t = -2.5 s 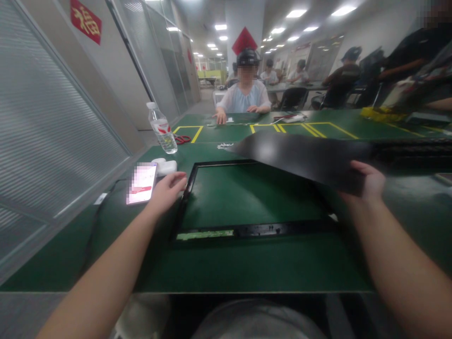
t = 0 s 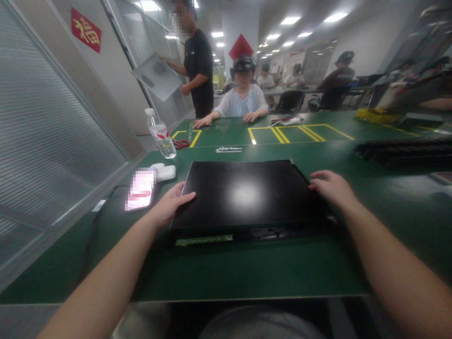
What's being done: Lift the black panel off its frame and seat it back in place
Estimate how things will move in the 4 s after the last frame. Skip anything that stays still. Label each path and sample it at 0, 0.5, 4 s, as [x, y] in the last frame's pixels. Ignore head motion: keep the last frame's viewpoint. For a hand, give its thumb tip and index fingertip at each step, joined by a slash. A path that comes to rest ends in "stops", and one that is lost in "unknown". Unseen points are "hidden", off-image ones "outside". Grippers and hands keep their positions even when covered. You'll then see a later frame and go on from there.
right hand: [312, 182]/[309, 178] [307, 184]/[304, 182] [342, 152]/[320, 160]

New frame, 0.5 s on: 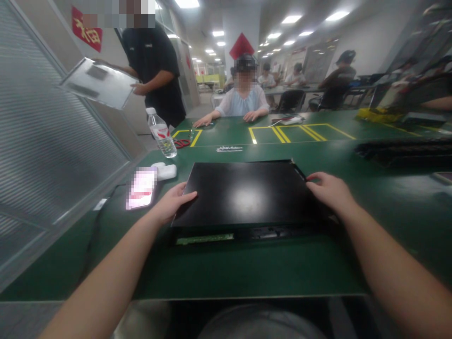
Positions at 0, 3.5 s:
right hand: [308, 183]/[305, 182] [343, 151]/[321, 160]

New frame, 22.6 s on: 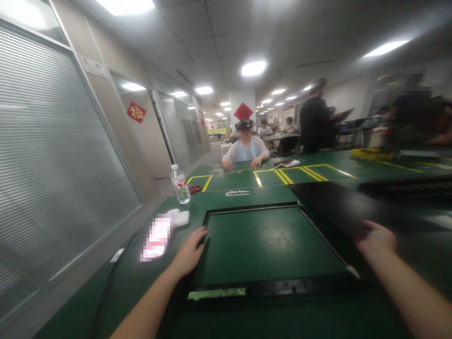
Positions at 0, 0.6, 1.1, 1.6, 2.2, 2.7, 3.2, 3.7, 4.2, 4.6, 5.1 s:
black flat display panel: hidden hidden [318, 193] [274, 214] [252, 224] [251, 228] [253, 232] [255, 234] stops
left hand: [202, 247]/[209, 235] [205, 245]/[210, 235] [207, 239]/[208, 229] [189, 219]/[205, 221] [196, 236]/[196, 222] [199, 233]/[195, 227] [201, 235]/[195, 229] [205, 240]/[198, 231] [209, 240]/[200, 232] [212, 241]/[202, 233] [212, 242]/[203, 234]

